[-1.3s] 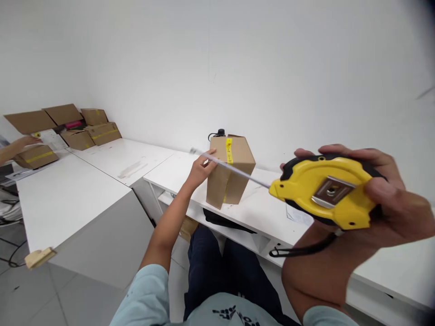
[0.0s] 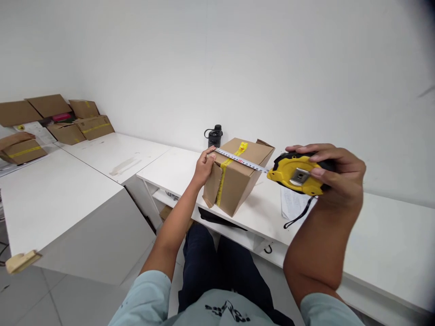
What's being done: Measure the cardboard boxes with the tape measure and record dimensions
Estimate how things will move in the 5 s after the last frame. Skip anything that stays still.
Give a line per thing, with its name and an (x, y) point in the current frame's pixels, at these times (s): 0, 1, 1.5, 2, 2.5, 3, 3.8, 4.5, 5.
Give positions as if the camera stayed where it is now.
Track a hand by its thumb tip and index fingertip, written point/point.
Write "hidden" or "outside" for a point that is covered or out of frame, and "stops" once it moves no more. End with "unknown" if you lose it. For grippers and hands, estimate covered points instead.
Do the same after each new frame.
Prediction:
cardboard box with yellow tape: (235, 176) (220, 167) (197, 175) (196, 170) stops
yellow and black tape measure: (299, 174) (259, 173) (255, 183) (252, 193) stops
red and black pen: (326, 201) (326, 201) (326, 201) (326, 201) (326, 201) (318, 196) (283, 190) (296, 191) (317, 193)
handwritten paper sheet: (295, 205) (295, 205) (295, 205) (295, 205) (295, 205) (326, 193) (279, 196) (282, 200) (282, 200)
left hand: (215, 153)/(215, 149) (195, 147)/(197, 146) (166, 184)/(171, 185) (199, 235)/(194, 230) (210, 243)/(198, 228) (211, 226)/(199, 220) stops
right hand: (305, 171)/(312, 163) (267, 171)/(273, 156) (255, 182)/(259, 172) (247, 193)/(248, 186) (289, 191)/(291, 181) (321, 200)/(323, 189) (284, 196)/(276, 189) (290, 191)/(295, 182) (298, 183)/(296, 196)

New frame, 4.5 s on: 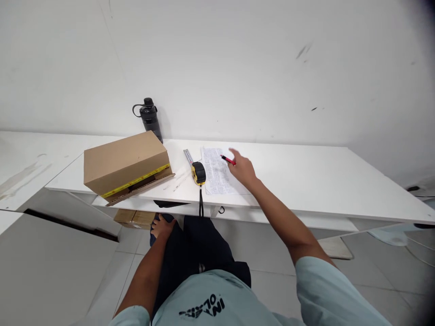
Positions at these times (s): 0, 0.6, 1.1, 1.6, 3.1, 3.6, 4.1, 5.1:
red and black pen: (229, 160) (244, 157) (240, 157) hidden (242, 156) (242, 155) (243, 156) hidden
left hand: (175, 218)/(160, 215) (174, 217)/(160, 215) (174, 217)/(159, 215) (173, 218)/(159, 216) (174, 218)/(159, 216) (174, 218)/(159, 216) (173, 218)/(159, 216) (181, 198)/(179, 190)
right hand: (226, 161)/(229, 152) (231, 152)/(232, 163) (227, 157)/(234, 164) unknown

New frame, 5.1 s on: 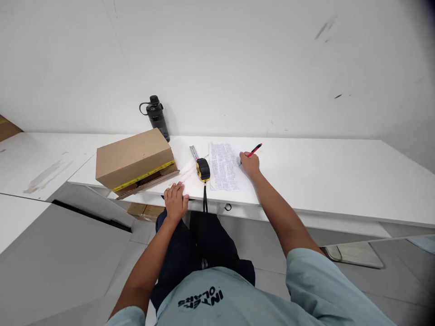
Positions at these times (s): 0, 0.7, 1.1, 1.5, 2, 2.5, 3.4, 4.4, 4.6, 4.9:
cardboard box with yellow tape: (135, 162) (135, 162) (135, 162) (135, 162) (157, 171) (169, 180) (175, 178) (175, 166) (175, 163) (172, 164)
yellow and black tape measure: (203, 169) (203, 169) (203, 169) (203, 169) (196, 152) (163, 162) (206, 170) (246, 169) (248, 177) (219, 167)
red and black pen: hidden (250, 153) (241, 163) (216, 167) (210, 163) stops
left hand: (185, 195)/(183, 186) (185, 194)/(184, 186) (187, 195)/(186, 187) (153, 174)/(156, 170) (120, 160)/(123, 162) (130, 147)/(130, 150) (140, 149)/(143, 155) unknown

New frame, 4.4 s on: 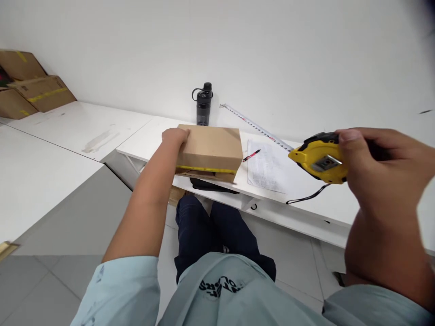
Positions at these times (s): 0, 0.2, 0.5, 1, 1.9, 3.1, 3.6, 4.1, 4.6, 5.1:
cardboard box with yellow tape: (215, 151) (216, 148) (212, 149) (214, 158) (214, 163) (209, 165) (210, 171) (210, 170) (210, 169) (207, 163)
yellow and black tape measure: (325, 159) (326, 167) (282, 156) (287, 157) (267, 147) (282, 186) (297, 189) (287, 181) (282, 177) (282, 177)
right hand: (342, 138)/(337, 136) (337, 148)/(328, 148) (290, 136)/(286, 138) (289, 141)/(286, 144) (273, 130)/(267, 137) (298, 173)/(292, 173) (306, 176)/(301, 175) (300, 167)/(293, 168) (292, 163)/(281, 169) (295, 162)/(282, 166)

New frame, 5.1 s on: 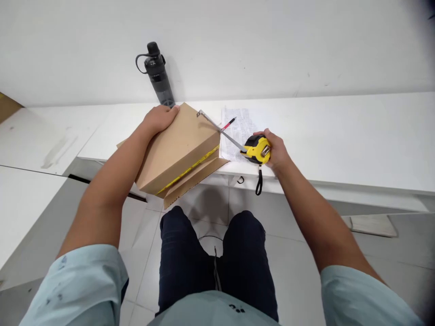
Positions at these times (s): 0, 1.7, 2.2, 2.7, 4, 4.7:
cardboard box with yellow tape: (178, 152) hidden (191, 98) (191, 113) (187, 127) (185, 128)
yellow and black tape measure: (257, 149) (247, 151) (291, 137) hidden (247, 68) (227, 60)
right hand: (267, 129)/(257, 136) (260, 131)/(248, 137) (320, 113)/(291, 121) unknown

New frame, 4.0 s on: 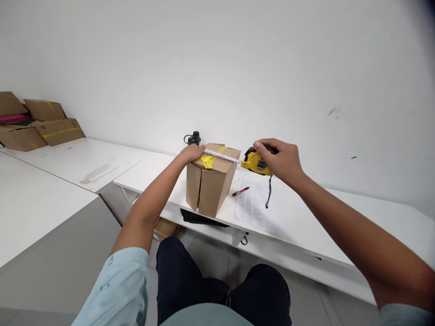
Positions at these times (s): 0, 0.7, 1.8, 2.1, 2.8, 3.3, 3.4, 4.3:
cardboard box with yellow tape: (211, 178) (209, 179) (188, 169) (187, 183) (242, 172) stops
yellow and black tape measure: (258, 160) (248, 154) (335, 210) (330, 217) (329, 215) (330, 215) (332, 212) (333, 213)
red and black pen: (241, 191) (241, 191) (241, 191) (241, 191) (241, 191) (247, 186) (246, 185) (266, 190)
left hand: (205, 143)/(198, 153) (208, 145)/(197, 153) (165, 147)/(171, 165) (165, 192)/(174, 190) (282, 233)/(279, 247) (247, 193)/(243, 186) (242, 191)/(238, 186) (256, 191)/(256, 192)
right hand: (255, 145)/(253, 146) (241, 141)/(241, 145) (336, 193)/(350, 199) (328, 206)/(342, 209) (330, 209)/(333, 211) (332, 208)/(334, 211) (332, 207)/(334, 210) (332, 210)/(330, 207)

